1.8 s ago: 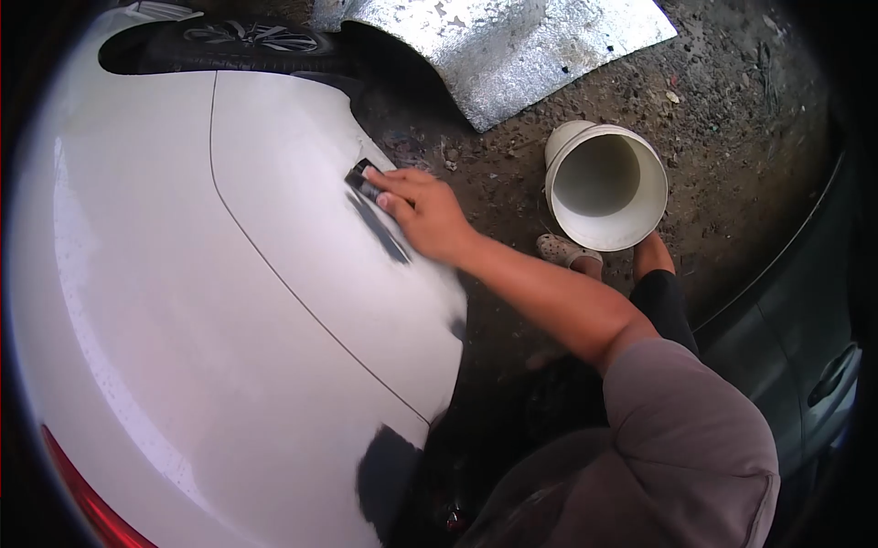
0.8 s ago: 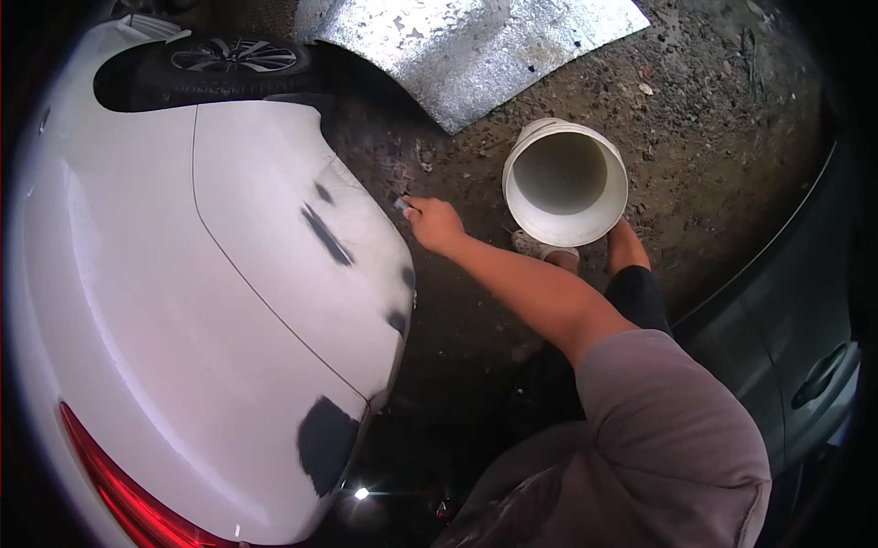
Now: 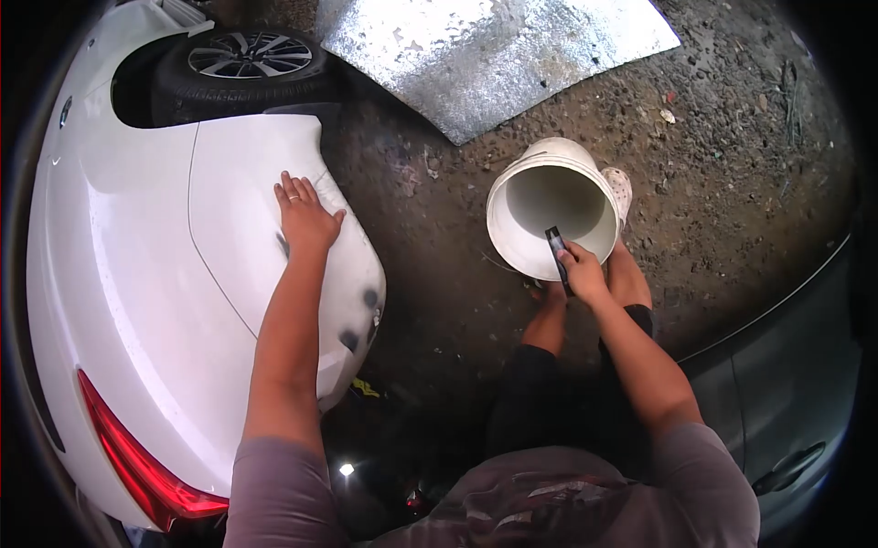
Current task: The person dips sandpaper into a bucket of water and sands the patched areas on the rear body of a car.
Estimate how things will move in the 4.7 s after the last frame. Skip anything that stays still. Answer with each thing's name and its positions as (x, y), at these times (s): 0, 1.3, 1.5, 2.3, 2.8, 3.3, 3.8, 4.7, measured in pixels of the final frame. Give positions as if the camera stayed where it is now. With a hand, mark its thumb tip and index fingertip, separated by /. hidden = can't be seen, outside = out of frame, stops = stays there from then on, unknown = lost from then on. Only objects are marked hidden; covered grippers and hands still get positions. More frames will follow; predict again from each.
black sanding block with sandpaper: (560, 258) (439, 291) (289, 326) (555, 244) (479, 399) (505, 394) (396, 382) (331, 325)
left hand: (343, 214)/(307, 180) (312, 306)/(328, 311) (279, 340)/(263, 322) (384, 330)/(381, 299) (334, 412)/(317, 387) (377, 370)/(368, 338) (301, 481)/(285, 465) (244, 492)/(203, 464)
right hand: (559, 250)/(557, 239) (431, 275)/(425, 272) (298, 338)/(307, 327) (551, 233)/(541, 218) (472, 402)/(474, 372) (499, 395)/(495, 372) (394, 391)/(400, 367) (338, 340)/(333, 318)

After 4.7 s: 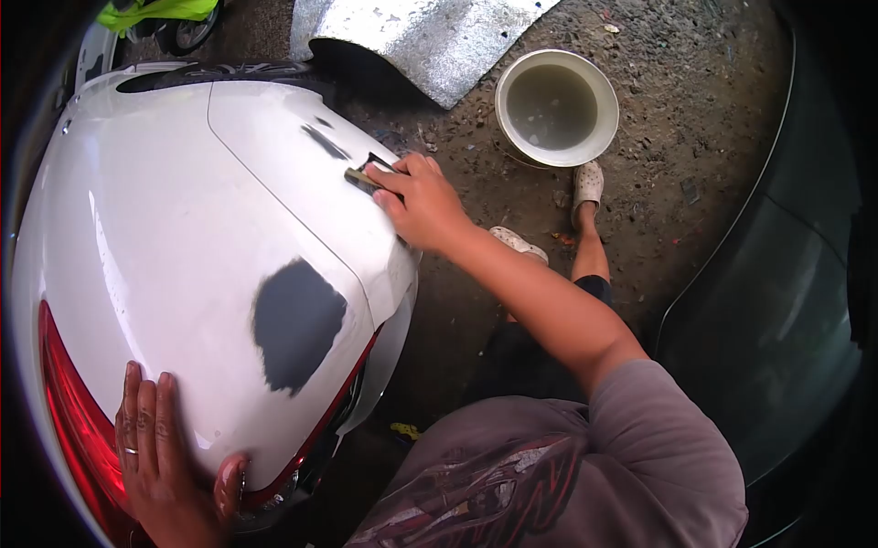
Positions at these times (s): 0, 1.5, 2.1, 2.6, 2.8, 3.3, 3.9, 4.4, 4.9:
black sanding block with sandpaper: (373, 179) (379, 186) (393, 199) (374, 170) (383, 190) (374, 172) (396, 199) (370, 171) (382, 185)
left hand: (229, 451)/(156, 380) (251, 447)/(173, 372) (251, 446)/(176, 367) (250, 450)/(182, 359) stops
right hand: (383, 199)/(374, 173) (392, 211)/(377, 185) (395, 220)/(383, 193) (384, 196)/(369, 171) (389, 208)/(370, 182) (392, 200)/(370, 177) (409, 217)/(381, 196) (397, 195)/(368, 176) (406, 202)/(375, 183)

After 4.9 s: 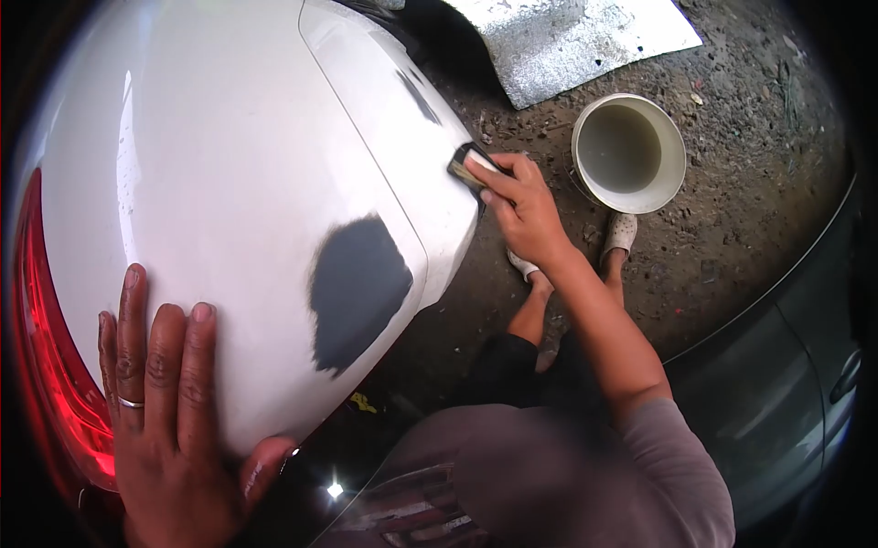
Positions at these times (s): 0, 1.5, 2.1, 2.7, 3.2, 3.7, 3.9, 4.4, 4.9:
black sanding block with sandpaper: (473, 167) (478, 175) (471, 150) (475, 178) (483, 184) (471, 146) (481, 184) (468, 154) (467, 139)
left hand: (275, 436)/(210, 308) (278, 437)/(219, 304) (283, 437)/(220, 303) (281, 437)/(222, 303) (267, 429)/(185, 308) (277, 437)/(219, 302) (279, 433)/(213, 301) (267, 435)/(206, 314) (279, 436)/(201, 303)
right hand: (489, 194)/(469, 163) (488, 199)/(475, 168) (483, 183)/(467, 154) (482, 197)/(469, 169) (486, 208)/(473, 178) (477, 177)/(464, 150) (482, 209)/(465, 181) (476, 188)/(462, 160) (474, 171)/(462, 143)

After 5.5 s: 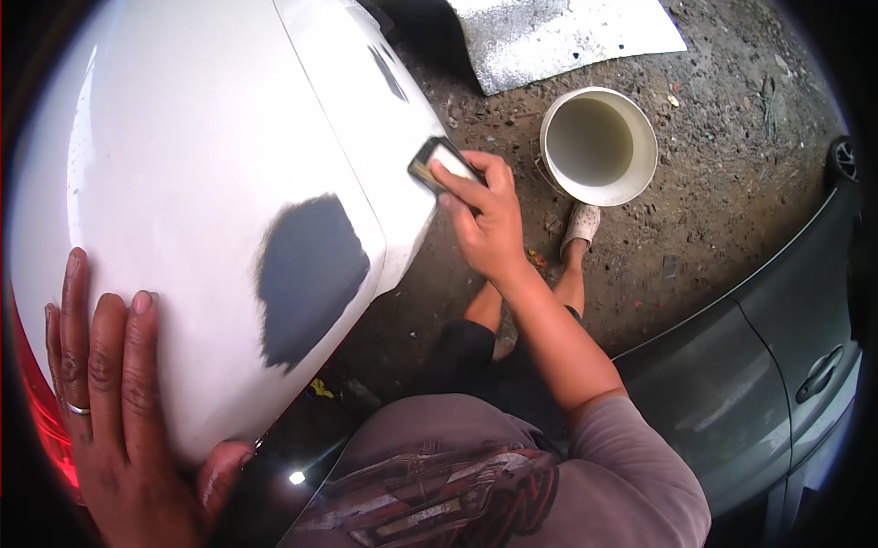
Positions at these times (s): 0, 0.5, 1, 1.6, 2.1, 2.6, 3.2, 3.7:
black sanding block with sandpaper: (442, 167) (436, 132) (450, 179) (428, 100) (432, 101) (440, 139) stops
left hand: (240, 442)/(144, 292) (224, 439)/(149, 295) (240, 445)/(152, 305) (230, 442)/(138, 304) (248, 451)/(162, 305) (250, 455)/(166, 307) (259, 457)/(168, 306) (250, 451)/(164, 302)
right hand: (446, 191)/(435, 160) (439, 163)/(428, 133) (453, 197)/(452, 160) (436, 130)/(429, 100) (437, 128)/(431, 101) (448, 163)/(445, 134) (452, 165)/(450, 137) (449, 157)/(447, 131)

